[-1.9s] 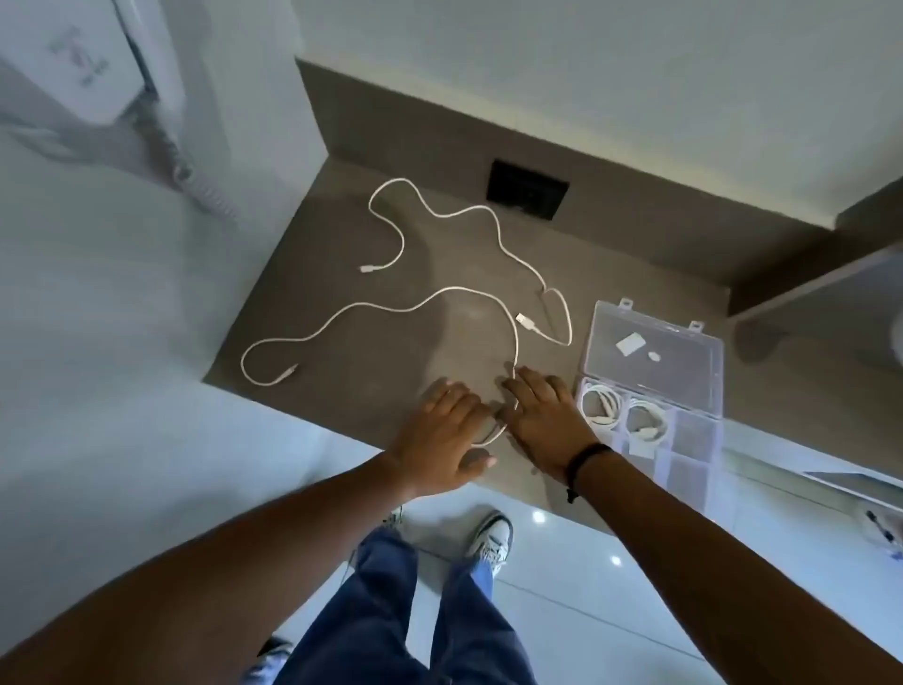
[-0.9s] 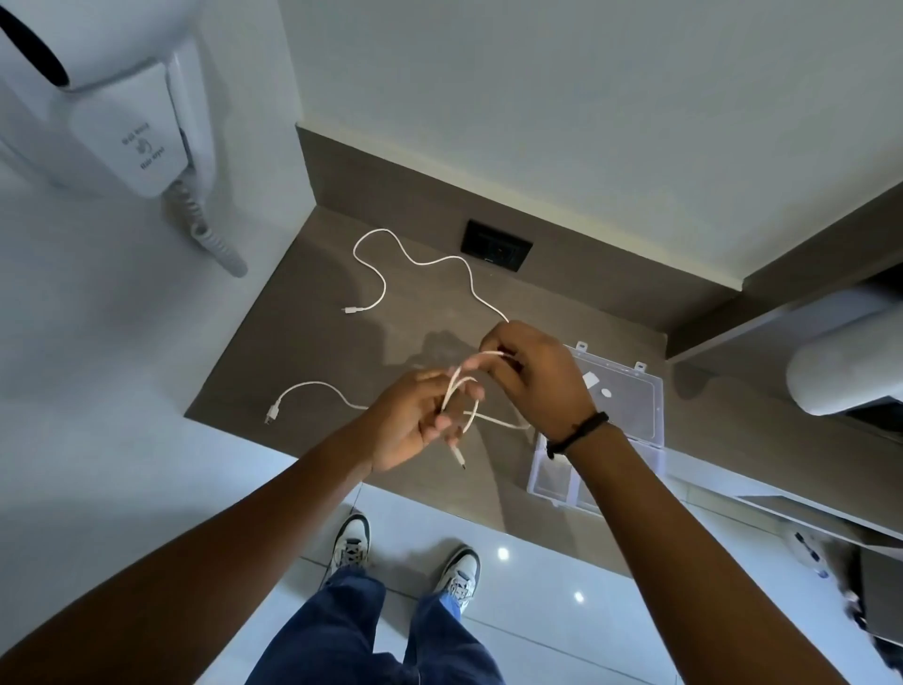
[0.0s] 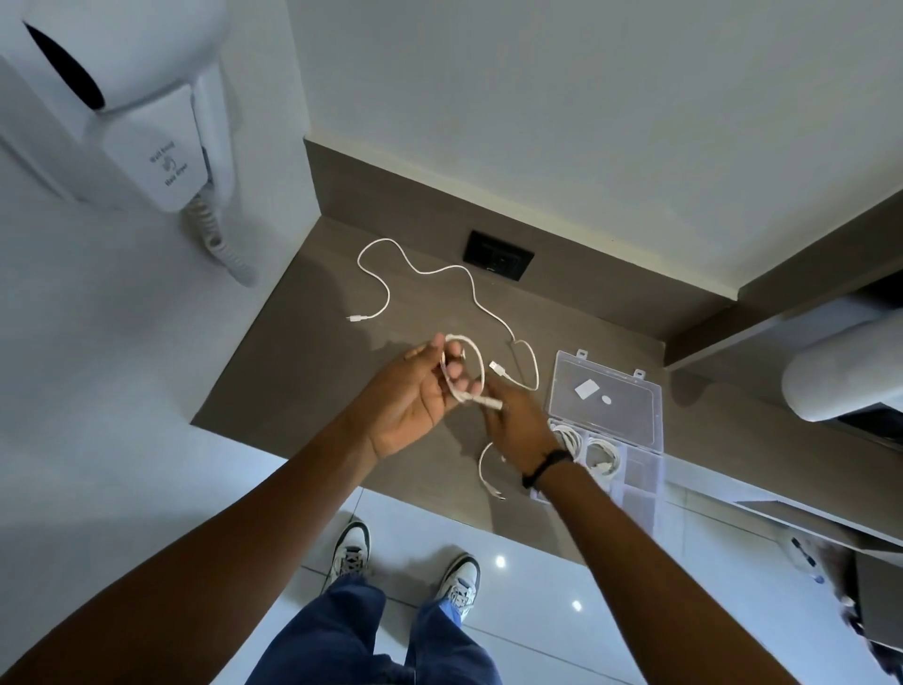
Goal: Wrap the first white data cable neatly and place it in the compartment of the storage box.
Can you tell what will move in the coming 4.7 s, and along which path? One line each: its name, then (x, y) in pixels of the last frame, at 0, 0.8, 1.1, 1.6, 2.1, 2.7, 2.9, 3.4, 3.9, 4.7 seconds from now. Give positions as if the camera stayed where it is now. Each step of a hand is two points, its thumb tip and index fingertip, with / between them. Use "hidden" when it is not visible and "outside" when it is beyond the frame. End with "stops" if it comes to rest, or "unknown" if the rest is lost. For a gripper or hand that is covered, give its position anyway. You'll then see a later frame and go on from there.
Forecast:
white data cable: (466, 374) (478, 374) (474, 412) (495, 438) (523, 459) (583, 487) (591, 484) (573, 477) (564, 482) (565, 485)
left hand: (448, 338)/(463, 356) (467, 344)/(484, 360) (476, 388)/(490, 423) (490, 409)/(506, 430) (524, 442)/(541, 457) (575, 474)/(591, 482) (584, 470)/(587, 478) (561, 469)/(558, 477) (549, 471)/(545, 478) (557, 470)/(551, 470)
right hand: (480, 388)/(476, 402) (479, 440)/(474, 425) (487, 411)/(479, 413) (515, 419)/(500, 425) (544, 439)/(536, 434) (606, 500)/(601, 474) (612, 489)/(612, 472) (586, 481)/(594, 473) (575, 485)/(582, 485) (589, 486)/(584, 475)

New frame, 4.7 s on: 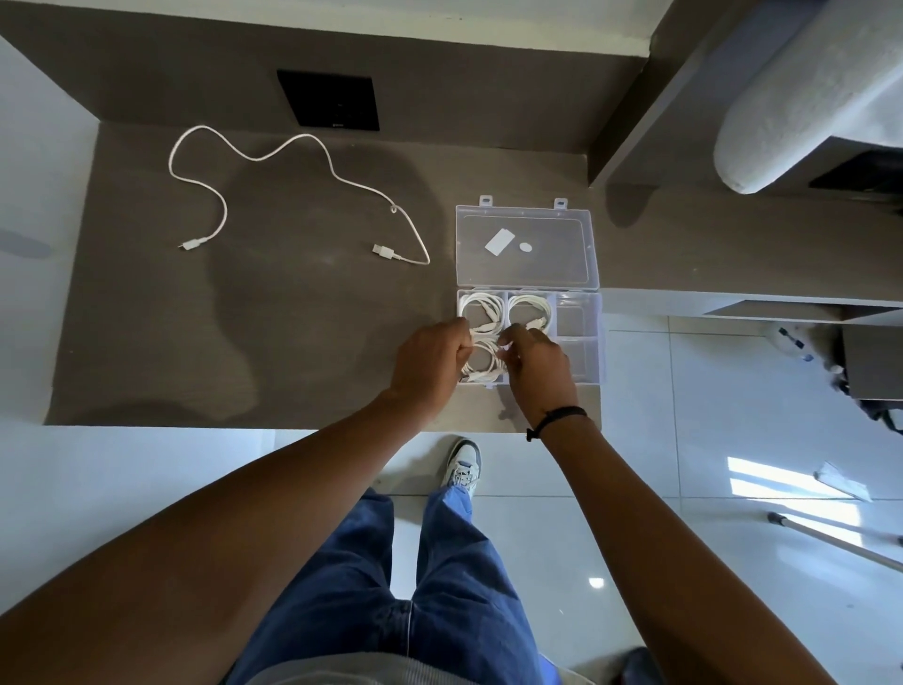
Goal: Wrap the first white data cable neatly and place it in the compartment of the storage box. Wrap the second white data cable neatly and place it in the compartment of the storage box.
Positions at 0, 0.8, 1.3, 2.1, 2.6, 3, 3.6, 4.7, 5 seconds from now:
white data cable: (299, 137) (299, 137) (299, 137) (299, 137) (307, 140) (310, 194) (362, 246) (353, 251) (326, 289)
left hand: (469, 347)/(463, 350) (477, 370)/(473, 362) (469, 354)/(472, 346) (457, 364)/(462, 360) (418, 269)/(418, 260) (282, 204)/(302, 208) (264, 218)/(305, 219) (212, 236)/(213, 242) (232, 267)/(259, 274)
right hand: (510, 353)/(503, 343) (515, 360)/(504, 365) (508, 362)/(500, 366) (521, 343)/(511, 350) (411, 219)/(410, 220) (350, 240)/(352, 245) (235, 201)/(285, 219) (306, 317)/(301, 313) (251, 351)/(265, 354)

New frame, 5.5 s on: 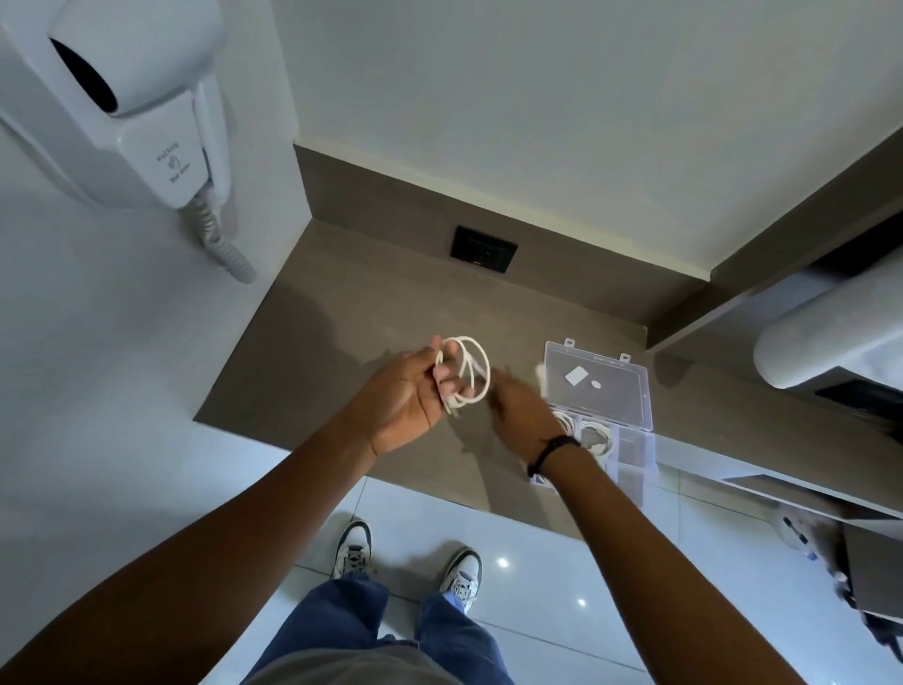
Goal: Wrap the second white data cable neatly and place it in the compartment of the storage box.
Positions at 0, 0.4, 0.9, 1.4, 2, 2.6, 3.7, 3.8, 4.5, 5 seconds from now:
white data cable: (464, 371) (449, 402) (475, 407) (528, 446) (619, 494) (641, 475) (625, 482) stops
left hand: (444, 341)/(461, 354) (460, 383)/(470, 410) (461, 383)/(477, 397) (508, 418)/(523, 437) (588, 473)/(594, 479) (598, 463)/(591, 463) (589, 465)/(585, 463) (591, 472)/(586, 464) (587, 487)/(576, 462) (587, 483)/(576, 465)
right hand: (494, 396)/(481, 385) (469, 382)/(466, 382) (501, 408)/(485, 404) (539, 425)/(502, 436) (608, 485)/(615, 466) (620, 488)/(624, 458) (616, 472)/(610, 476) (615, 476)/(608, 475) (610, 496)/(609, 473) (606, 494)/(610, 479)

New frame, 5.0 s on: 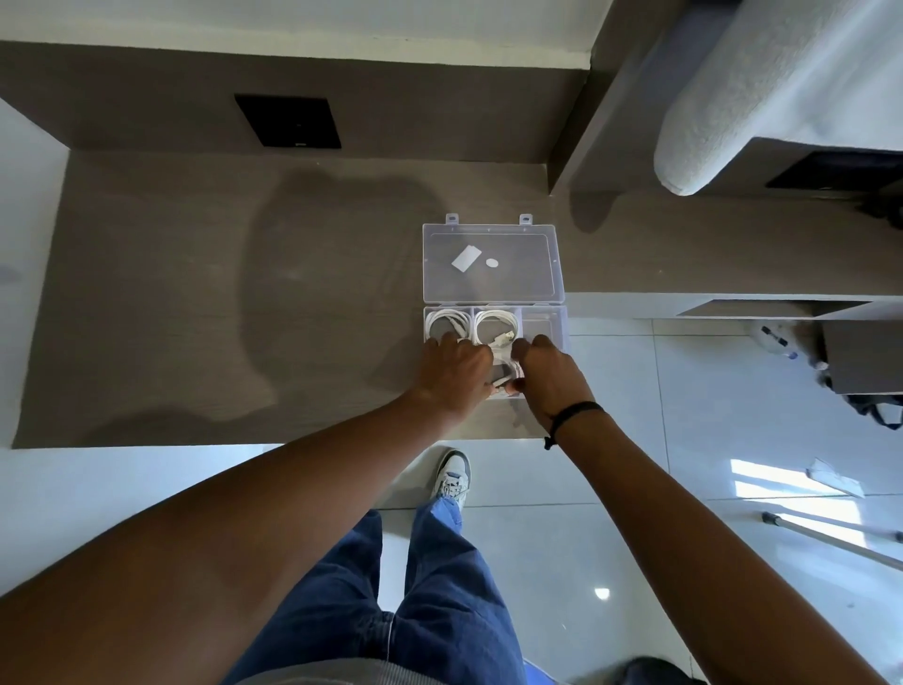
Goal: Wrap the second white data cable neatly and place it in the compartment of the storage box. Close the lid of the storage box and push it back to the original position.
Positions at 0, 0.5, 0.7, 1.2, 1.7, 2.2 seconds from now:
clear plastic storage box with hinged lid: (494, 306) (495, 309) (492, 305) (486, 356) stops
left hand: (489, 378)/(475, 361) (416, 279)/(417, 301) (403, 261)/(437, 292) (428, 337)/(429, 318) (434, 406)/(442, 359) (445, 449)/(436, 372)
right hand: (514, 383)/(517, 365) (565, 312)/(566, 302) (557, 316)/(557, 295) (552, 334)/(551, 314) (520, 410)/(515, 349) (509, 429)/(521, 383)

